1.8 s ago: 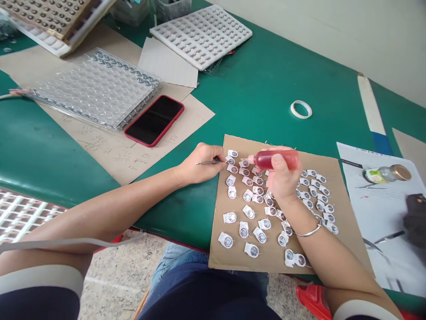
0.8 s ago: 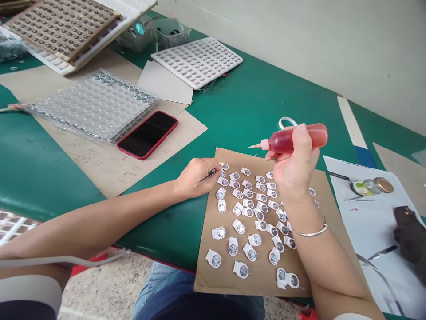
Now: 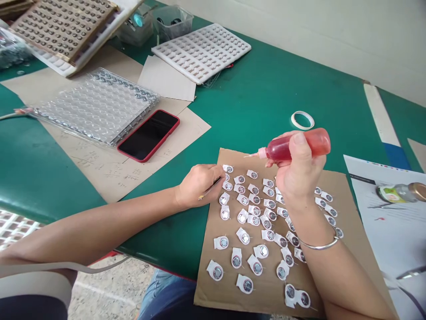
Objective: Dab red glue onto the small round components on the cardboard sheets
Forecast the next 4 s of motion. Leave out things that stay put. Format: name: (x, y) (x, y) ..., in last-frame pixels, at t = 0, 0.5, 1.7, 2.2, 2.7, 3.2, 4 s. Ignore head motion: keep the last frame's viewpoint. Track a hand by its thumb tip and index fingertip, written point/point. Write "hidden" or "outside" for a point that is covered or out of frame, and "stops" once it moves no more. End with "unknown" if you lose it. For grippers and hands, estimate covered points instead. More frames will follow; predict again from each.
red glue squeeze bottle: (294, 146) (285, 147) (251, 159) (251, 160) (251, 159) (254, 156) (255, 158)
thin pointed tool with yellow end: (212, 187) (212, 189) (221, 199) (222, 199) (222, 198) stops
left hand: (222, 179)/(224, 180) (222, 180)/(224, 181) (226, 186)/(225, 193) stops
right hand: (295, 134)/(285, 140) (285, 136)/(277, 142) (237, 159)/(243, 154) (237, 159)/(242, 156) (237, 157)/(242, 155) (240, 154)/(245, 152) (239, 158)/(248, 155)

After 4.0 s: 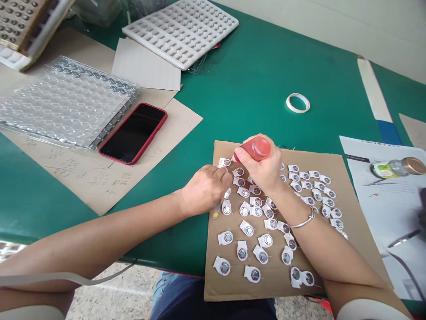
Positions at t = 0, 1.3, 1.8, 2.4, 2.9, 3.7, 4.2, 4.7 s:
red glue squeeze bottle: (253, 149) (266, 164) (262, 164) (261, 167) (260, 169) (261, 168) (260, 169) (257, 170)
thin pointed tool with yellow end: (221, 192) (206, 173) (206, 175) (206, 175) (206, 174) (204, 170) (204, 170) (202, 167)
left hand: (225, 181)/(222, 188) (219, 172)/(221, 173) (217, 172)/(221, 174) (218, 172)/(221, 173) (217, 172)/(221, 173) (216, 169)/(219, 170) stops
right hand: (236, 150)/(246, 147) (256, 161)/(260, 156) (252, 162)/(257, 157) (249, 165)/(257, 157) (247, 168)/(255, 160) (249, 167)/(255, 160) (248, 168)/(255, 160) (245, 169)/(251, 160)

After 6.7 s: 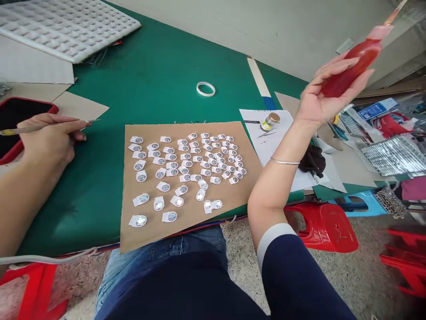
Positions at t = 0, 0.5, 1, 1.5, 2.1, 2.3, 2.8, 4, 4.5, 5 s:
red glue squeeze bottle: (353, 68) (278, 129) (261, 135) (258, 140) stops
thin pointed tool with yellow end: hidden hidden (64, 130) (67, 130) (167, 122) (182, 119) (177, 121) (178, 127) (178, 125) (190, 119)
right hand: (308, 78)/(307, 70) (286, 122)/(286, 124) (254, 138)/(266, 126) (264, 134)/(288, 121) (155, 136)/(150, 131) (157, 120)/(157, 126) (161, 125)/(167, 127) (165, 135)/(167, 138) (163, 131)/(167, 133) (175, 119)/(176, 125)

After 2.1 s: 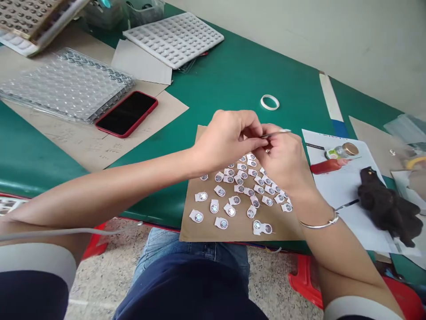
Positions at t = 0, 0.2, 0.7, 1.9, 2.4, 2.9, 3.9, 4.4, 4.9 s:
thin pointed tool with yellow end: (268, 135) (278, 134) (255, 130) (249, 134) (254, 134) (274, 132) (251, 148) (248, 152) (256, 144)
left hand: (265, 143)/(258, 141) (230, 135)/(226, 132) (188, 123)/(187, 125) (189, 126)/(189, 128) stops
right hand: (248, 144)/(245, 138) (253, 130)/(243, 133) (238, 130)/(239, 133) (233, 139)/(234, 141) (237, 136)/(238, 138) (257, 128)/(251, 133) (240, 149)/(238, 151) (238, 151)/(237, 153) (244, 145)/(243, 147)

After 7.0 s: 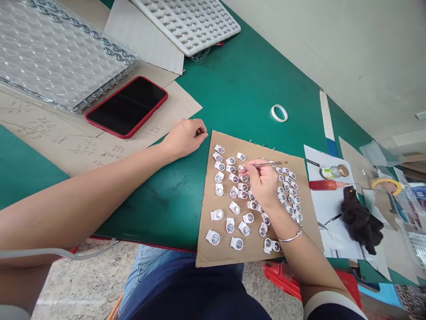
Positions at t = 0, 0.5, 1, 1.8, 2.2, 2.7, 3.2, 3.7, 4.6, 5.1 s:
thin pointed tool with yellow end: (262, 165) (259, 164) (269, 178) (266, 175) (262, 162) (248, 160) (248, 162) (246, 154) (253, 145) (244, 142)
right hand: (248, 165)/(246, 166) (246, 165)/(244, 167) (257, 177)/(253, 176) (251, 175)/(249, 177) (246, 164)/(243, 165) (235, 162)/(233, 163) (234, 163)/(232, 164) (232, 155)/(229, 156) (237, 145)/(234, 148) (232, 143)/(231, 145)

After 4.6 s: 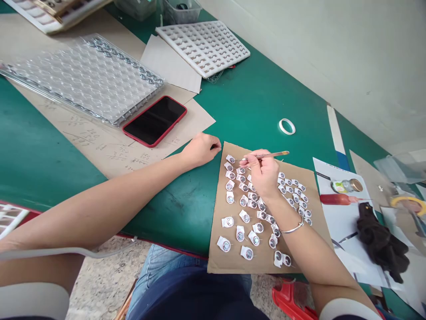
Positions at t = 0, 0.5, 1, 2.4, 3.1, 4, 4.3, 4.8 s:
thin pointed tool with yellow end: (264, 156) (255, 153) (270, 150) (343, 177) (334, 177) (308, 167) (304, 167) (302, 168)
left hand: (217, 149)/(218, 153) (218, 149)/(218, 153) (220, 148)/(220, 150) (222, 147)/(218, 144) stops
right hand: (248, 156)/(246, 158) (244, 154)/(242, 156) (263, 150)/(259, 152) (337, 172)/(329, 172) (328, 174)/(321, 171) (301, 165)/(300, 166) (299, 166)/(299, 166) (295, 166)/(295, 169)

